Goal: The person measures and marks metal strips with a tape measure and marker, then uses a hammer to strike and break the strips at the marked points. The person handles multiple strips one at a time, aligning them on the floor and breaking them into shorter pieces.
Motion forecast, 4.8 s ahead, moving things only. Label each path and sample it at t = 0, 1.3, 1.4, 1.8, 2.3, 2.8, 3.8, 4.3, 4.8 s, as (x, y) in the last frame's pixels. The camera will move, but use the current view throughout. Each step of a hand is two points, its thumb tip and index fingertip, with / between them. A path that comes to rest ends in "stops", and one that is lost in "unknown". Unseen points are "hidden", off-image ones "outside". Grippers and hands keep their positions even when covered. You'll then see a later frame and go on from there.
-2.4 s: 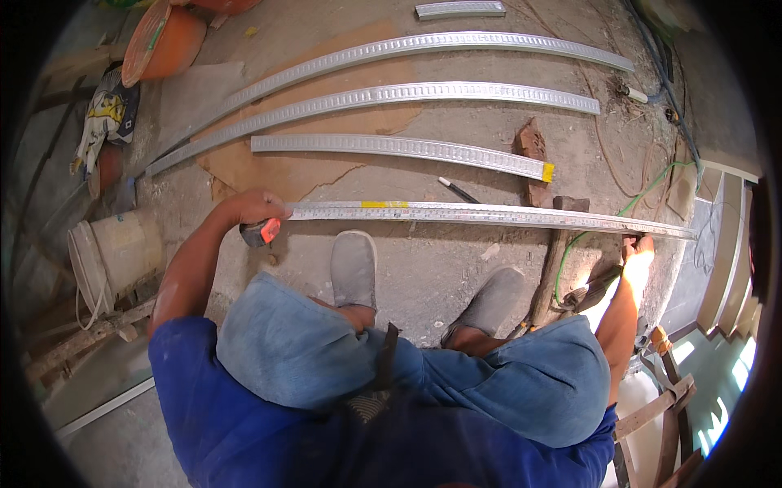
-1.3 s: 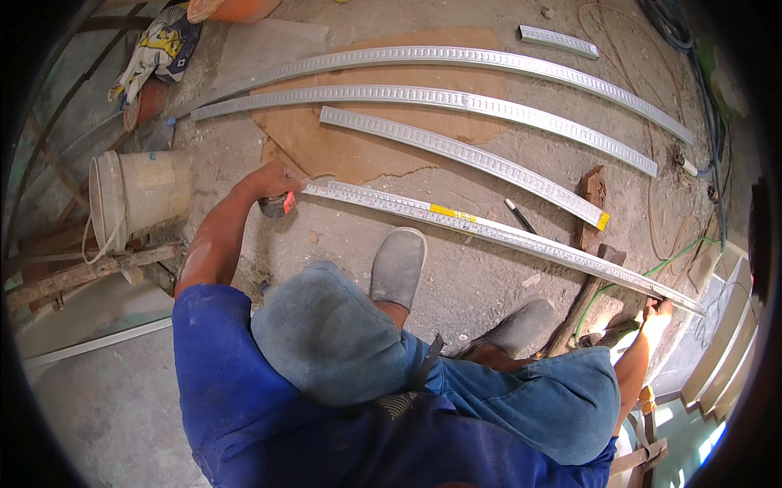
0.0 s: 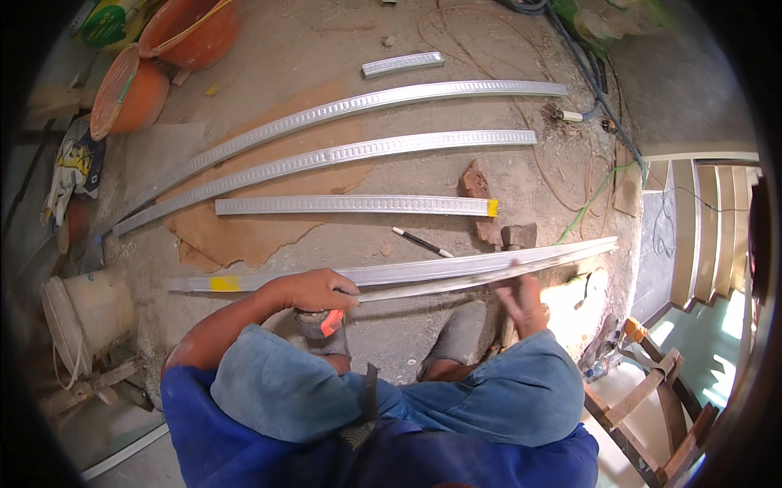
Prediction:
red and black tape measure: (320, 322) (370, 313) (366, 323) (357, 336) (373, 316) stops
longer metal strip with yellow label: (391, 273) (391, 273) (391, 273) (391, 273) (377, 265) (362, 281) stops
shorter metal strip with yellow end: (357, 204) (357, 204) (357, 204) (357, 204) (357, 204) (367, 200) (360, 178) stops
hatchet with wooden handle: (516, 262) (516, 262) (516, 262) (516, 262) (516, 262) (522, 267) (577, 223) (572, 210) (555, 213)
left hand: (354, 306)/(354, 301) (399, 298)/(390, 304) (396, 309)/(385, 312) (383, 328)/(373, 320) (374, 252)/(379, 229) (357, 216)/(373, 188) (352, 194)/(371, 166) stops
right hand: (516, 259)/(507, 259) (479, 326)/(450, 330) (517, 309)/(477, 308) (479, 221)/(489, 193) (480, 237)/(487, 222) (492, 263)/(500, 269) (547, 224)/(553, 208) (538, 214)/(540, 196) (532, 219)/(534, 207)

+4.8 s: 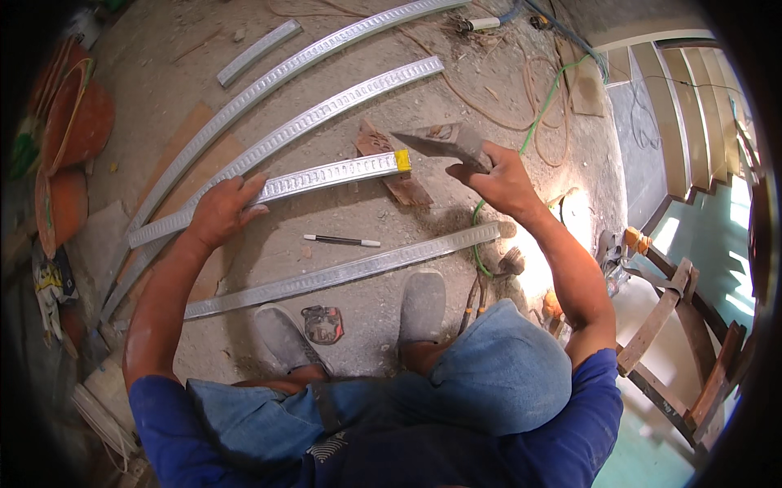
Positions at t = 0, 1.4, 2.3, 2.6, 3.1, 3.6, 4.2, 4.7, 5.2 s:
shorter metal strip with yellow end: (266, 189) (264, 192) (261, 198) (260, 199) (262, 197) (262, 199) (264, 201) (271, 205) (273, 207)
hatchet with wooden handle: (474, 159) (450, 162) (439, 175) (414, 172) (428, 170) (425, 177) (406, 177) (433, 186) (434, 197)
left hand: (259, 211)/(261, 177) (251, 206)/(256, 173) (261, 214)/(250, 200) (260, 216)/(249, 204) (259, 212)/(248, 199) (260, 214)/(248, 200) (261, 214)/(254, 198) (263, 228)/(269, 194) (265, 228)/(270, 196)
right hand: (452, 171)/(453, 153) (438, 159)/(438, 148) (441, 175)/(444, 168) (439, 181)/(441, 171) (445, 169)/(449, 156) (435, 174)/(441, 161) (430, 166)/(431, 156) (438, 180)/(439, 169) (442, 182)/(444, 171)

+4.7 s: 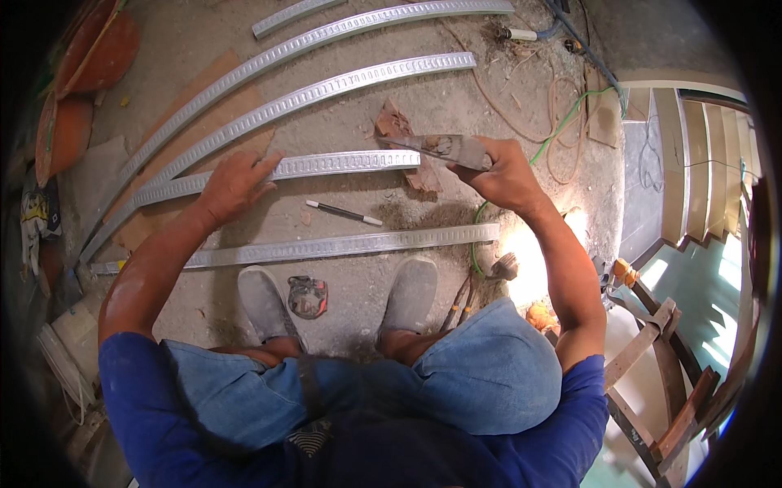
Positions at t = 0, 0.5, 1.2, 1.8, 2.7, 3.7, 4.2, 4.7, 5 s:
shorter metal strip with yellow end: (276, 168) (278, 170) (279, 173) (285, 179) (286, 182) (285, 193) (287, 185) stops
hatchet with wooden handle: (474, 159) (479, 175) (476, 154) (486, 180) (469, 180) (493, 191) (481, 194) (461, 185) (470, 193)
left hand: (267, 187)/(280, 153) (269, 187)/(282, 155) (272, 185)/(275, 158) (279, 193)/(278, 177) stops
right hand: (456, 169)/(458, 159) (459, 172)/(463, 162) (460, 169)/(462, 158) (467, 179)/(474, 169) (465, 187)/(470, 177) (474, 191)/(477, 179) (474, 196)/(475, 185) (459, 187)/(461, 175) (463, 196)/(468, 183)

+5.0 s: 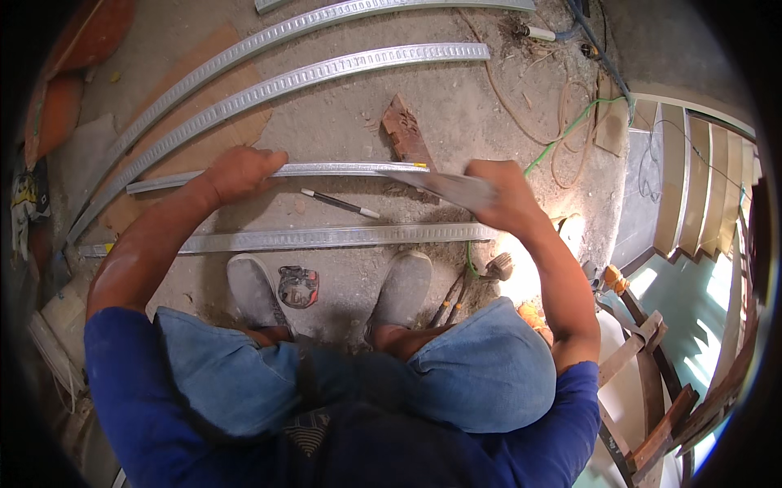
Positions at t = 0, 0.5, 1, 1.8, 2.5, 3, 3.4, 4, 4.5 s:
shorter metal strip with yellow end: (279, 170) (290, 171) (296, 167) (288, 158) (270, 158) (280, 164) stops
hatchet with wooden handle: (477, 194) (523, 173) (498, 162) (435, 157) (484, 164) (467, 170) (457, 184) (438, 175) (465, 162)
left hand: (277, 181)/(276, 166) (293, 169)/(274, 176) (303, 163)/(289, 183) (290, 157)/(273, 177) (274, 169)/(275, 146) (259, 182)/(290, 151) stops
right hand: (468, 197)/(475, 184) (498, 221)/(482, 191) (474, 189)/(504, 146) (434, 179)/(455, 135) (463, 179)/(497, 140) (449, 199)/(475, 150) (437, 198)/(453, 155) (432, 200)/(445, 160) (453, 180)/(475, 139)

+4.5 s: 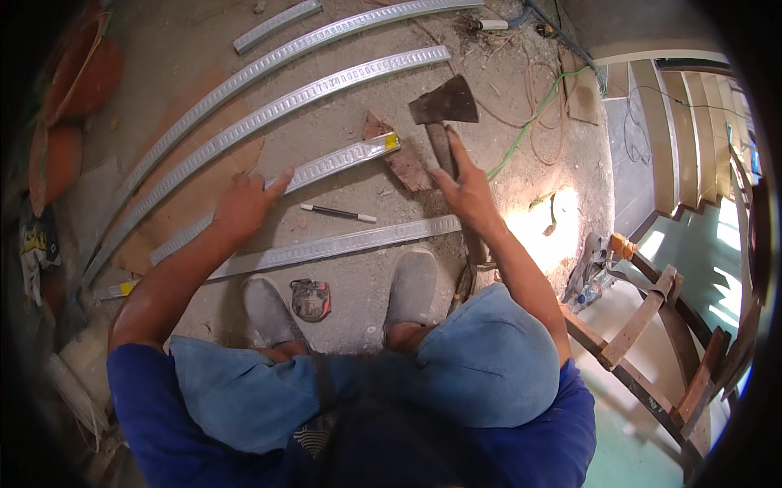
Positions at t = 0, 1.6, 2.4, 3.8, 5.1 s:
longer metal strip with yellow label: (305, 250) (279, 248) (278, 246) (298, 228) (297, 220)
shorter metal strip with yellow end: (276, 187) (555, 151) (560, 159) (544, 145) (562, 152)
hatchet with wooden handle: (445, 152) (500, 158) stops
left hand: (263, 202)/(289, 171) (259, 264)/(264, 238) (274, 260)/(275, 239) (340, 247)/(337, 222) (345, 230)/(343, 204)
right hand: (438, 173)/(451, 131) (568, 126)/(557, 120) (553, 146)/(549, 149) (556, 128)/(551, 130) (546, 139)/(545, 140)

